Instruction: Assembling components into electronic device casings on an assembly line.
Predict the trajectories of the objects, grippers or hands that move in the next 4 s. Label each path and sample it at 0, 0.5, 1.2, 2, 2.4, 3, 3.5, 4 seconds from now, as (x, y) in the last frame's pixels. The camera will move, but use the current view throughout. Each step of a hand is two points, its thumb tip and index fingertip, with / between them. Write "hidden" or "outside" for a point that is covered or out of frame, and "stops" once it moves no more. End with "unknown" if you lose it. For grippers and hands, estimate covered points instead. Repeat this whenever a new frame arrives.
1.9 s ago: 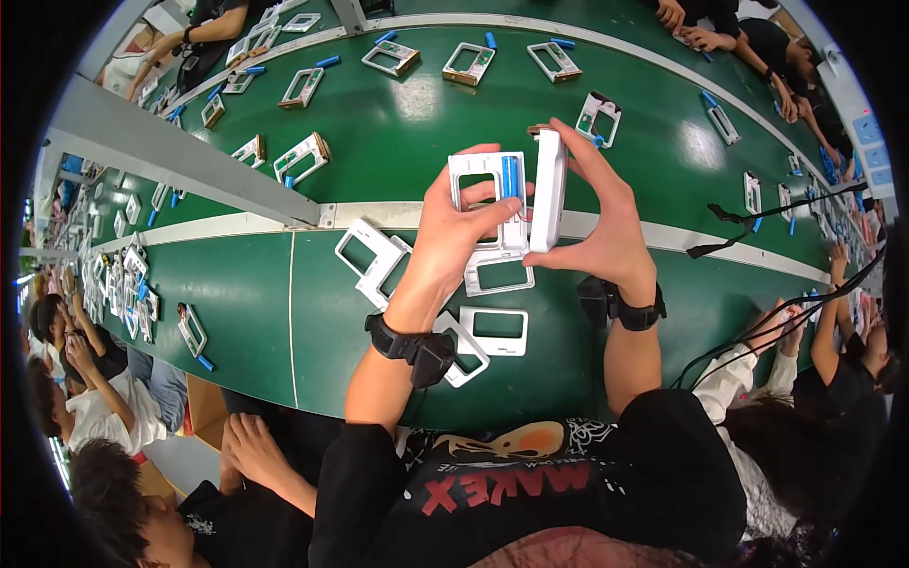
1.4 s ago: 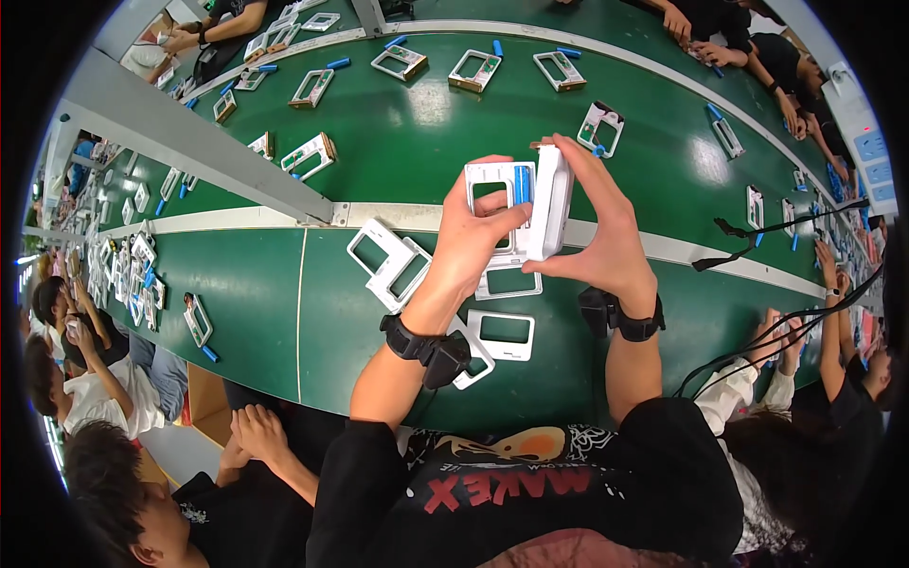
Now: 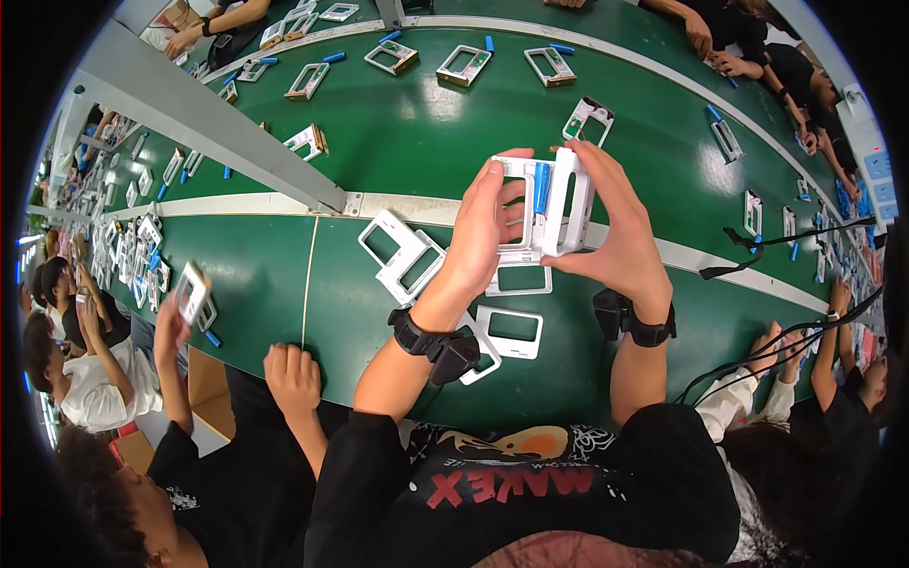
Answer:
white casing half with blue battery: (520, 206) (522, 205) (522, 206) (528, 211) (531, 212) (527, 211) (531, 214) (531, 221)
white casing with gold end cap: (568, 202) (560, 212) (564, 213) (564, 209) (564, 213) (557, 215) (556, 215) (551, 220)
left hand: (498, 162)/(530, 158) (550, 216)/(536, 159) (548, 208)/(534, 168) (553, 221)/(540, 163) (567, 235)/(514, 146) (566, 232)/(511, 141) (552, 222)/(524, 150) (512, 172)/(531, 154)
right hand: (553, 255)/(575, 143) (547, 266)/(560, 153) (542, 264)/(570, 147) (545, 263)/(566, 147) (548, 265)/(566, 152) (541, 271)/(552, 157) (539, 268)/(552, 157) (532, 271)/(542, 161)

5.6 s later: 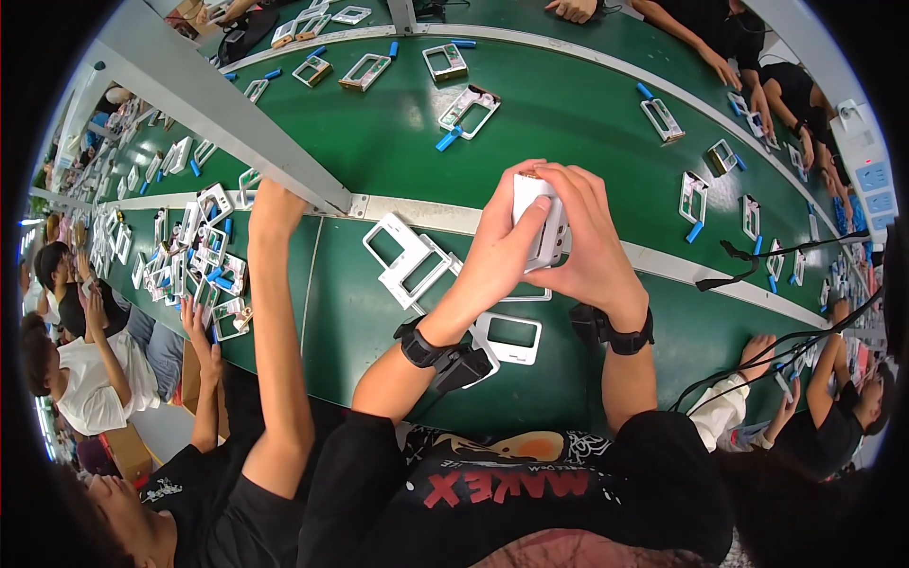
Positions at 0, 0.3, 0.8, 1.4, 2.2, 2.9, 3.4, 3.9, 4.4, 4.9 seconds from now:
white casing half with blue battery: (537, 223) (535, 227) (525, 222) (564, 258) (583, 232) (592, 216) (610, 224) (569, 208) (570, 221) (538, 196)
white casing with gold end cap: (543, 222) (540, 226) (529, 220) (565, 254) (588, 231) (597, 215) (613, 223) (569, 208) (570, 221) (538, 196)
left hand: (544, 199)/(547, 168) (543, 204)/(548, 185) (540, 190)/(541, 176) (604, 255)/(601, 218) (595, 263)/(596, 220) (591, 262)/(589, 205) (593, 263)/(598, 205) (550, 233)/(542, 184) (522, 234)/(507, 209) (499, 255)/(470, 213)
right hand: (530, 266)/(536, 172) (533, 267)/(536, 178) (527, 260)/(531, 171) (656, 207)/(617, 226) (661, 184)/(643, 210) (668, 209)/(609, 182) (682, 231)/(618, 188) (604, 185)/(565, 180) (573, 195)/(532, 184) (555, 190)/(544, 191)

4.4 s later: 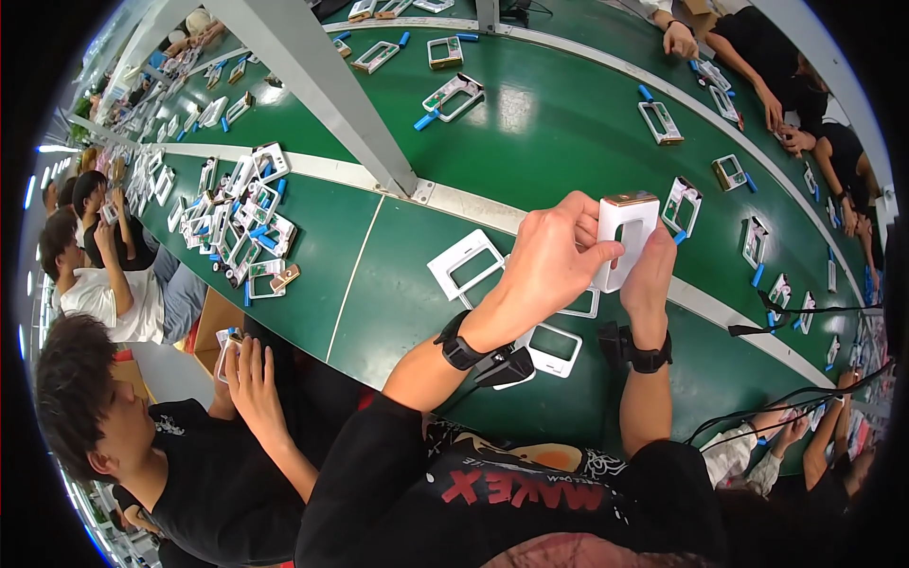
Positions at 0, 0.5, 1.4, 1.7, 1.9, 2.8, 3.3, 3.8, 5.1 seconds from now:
white casing half with blue battery: (625, 241) (597, 211) (593, 168) stops
white casing with gold end cap: (625, 241) (597, 211) (593, 168) stops
left hand: (615, 248)/(604, 222) (587, 262)/(567, 219) (390, 478)/(391, 472) (389, 441)/(391, 435) (396, 385)/(398, 377) (343, 401)/(340, 388) (267, 389)/(260, 374) (267, 387)/(261, 371) (385, 412)/(380, 404)
right hand: (660, 222)/(622, 203) (634, 212)/(621, 210) (473, 407)/(484, 373) (431, 430)/(432, 402) (409, 439)/(402, 413) (409, 450)/(400, 420) (408, 438)/(401, 411) (408, 433)/(404, 408) unknown

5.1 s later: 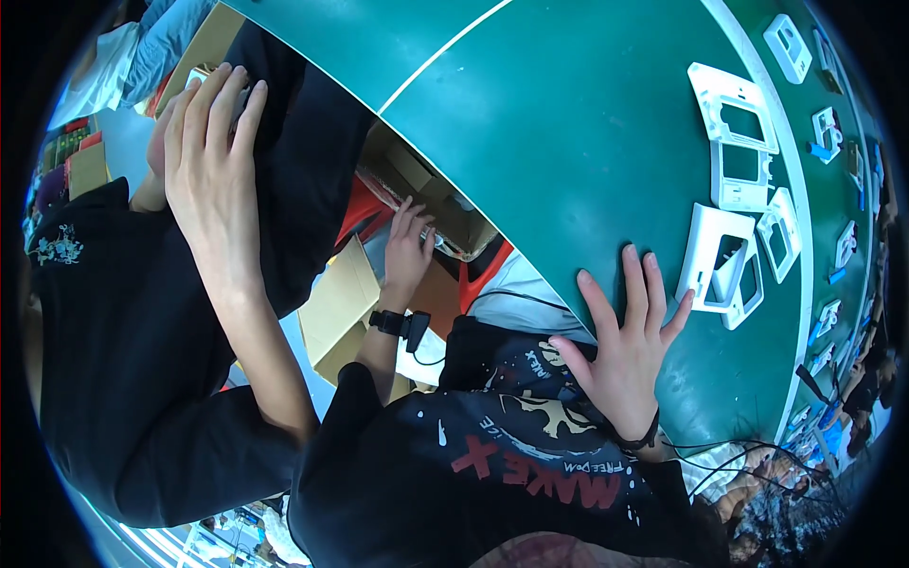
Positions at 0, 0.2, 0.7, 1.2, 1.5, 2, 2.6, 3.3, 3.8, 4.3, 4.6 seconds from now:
left hand: (433, 230)/(429, 212) (429, 241)/(427, 219) (425, 240)/(423, 214) (473, 250)/(477, 235) (660, 336)/(685, 330) unknown

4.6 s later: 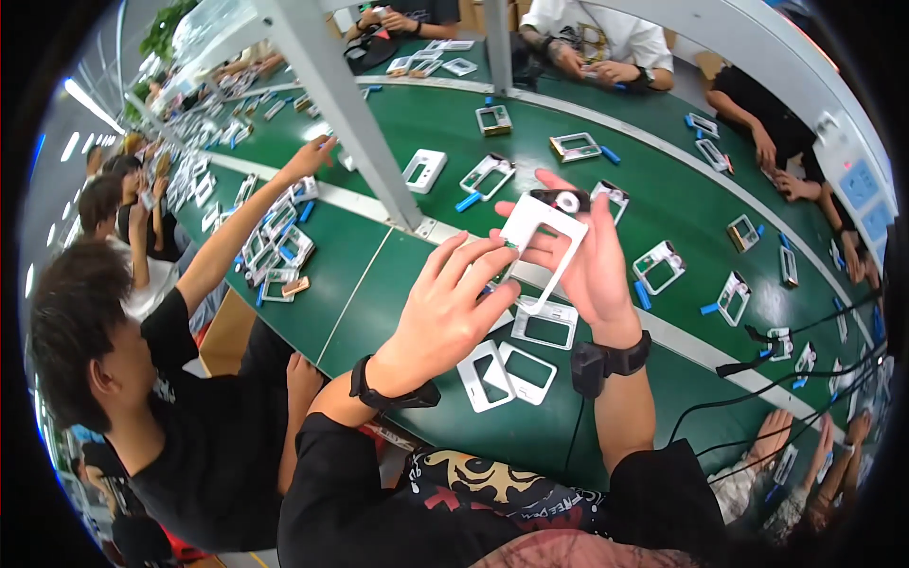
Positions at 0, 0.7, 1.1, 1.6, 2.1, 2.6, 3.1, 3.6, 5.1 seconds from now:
white casing with circuit board and wired battery: (540, 250) (561, 208) (529, 201) (521, 206) (513, 204) (522, 205) (524, 205) (525, 201) (508, 210)
left hand: (490, 287)/(500, 279) (562, 203)/(563, 171) (533, 196)/(540, 170) (525, 189)/(531, 194) (515, 186)/(525, 188) (516, 201)/(536, 179) (517, 202)/(538, 174) (517, 188)/(531, 165) (504, 196)/(523, 163)
right hand: (576, 197)/(533, 179) (587, 184)/(583, 157) (559, 184)/(552, 160) (550, 189)/(538, 164) (543, 189)/(527, 161) (555, 187)/(541, 159) (559, 185)/(547, 156) (564, 182)/(553, 156) (549, 195)/(537, 170)

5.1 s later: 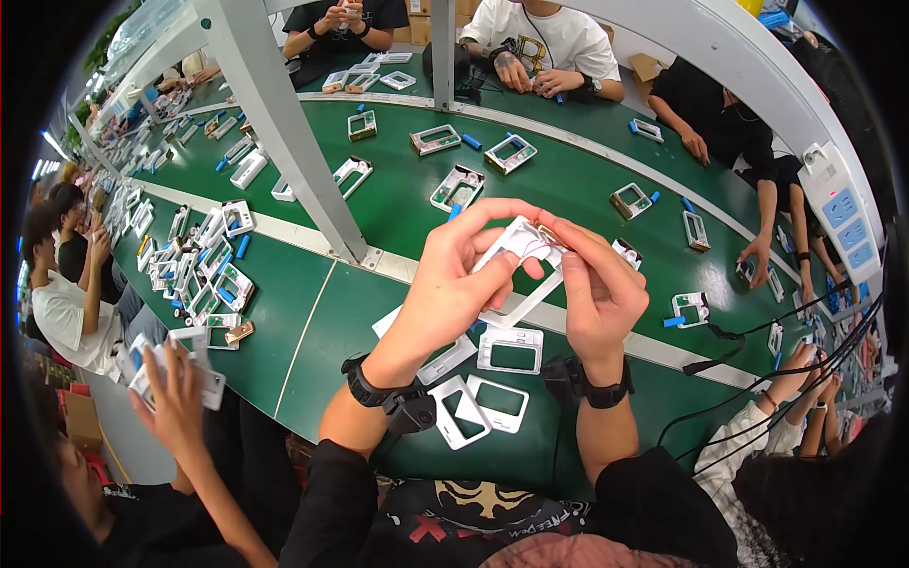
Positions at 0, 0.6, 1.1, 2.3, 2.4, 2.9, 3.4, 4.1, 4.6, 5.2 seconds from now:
white casing with circuit board and wired battery: (520, 270) (520, 271) (529, 275) (533, 272) (534, 276) (515, 285) (512, 285) (522, 288) (523, 292) (542, 299)
left hand: (517, 255)/(535, 210) (523, 256)/(535, 211) (529, 266)/(544, 209) (532, 249)/(543, 211) (535, 253)/(546, 221) (520, 235)/(517, 238) (514, 224)/(514, 239) (493, 221)/(526, 234) (481, 219)/(534, 233) (496, 233)/(547, 245)
right hand: (566, 250)/(556, 221) (558, 252)/(553, 223) (562, 254)/(556, 226) (572, 243)/(554, 221) (572, 246)/(554, 227) (549, 246)/(531, 239) (557, 237)/(535, 235) (575, 298)/(554, 225) (503, 373)/(534, 210) (542, 399)/(545, 206)

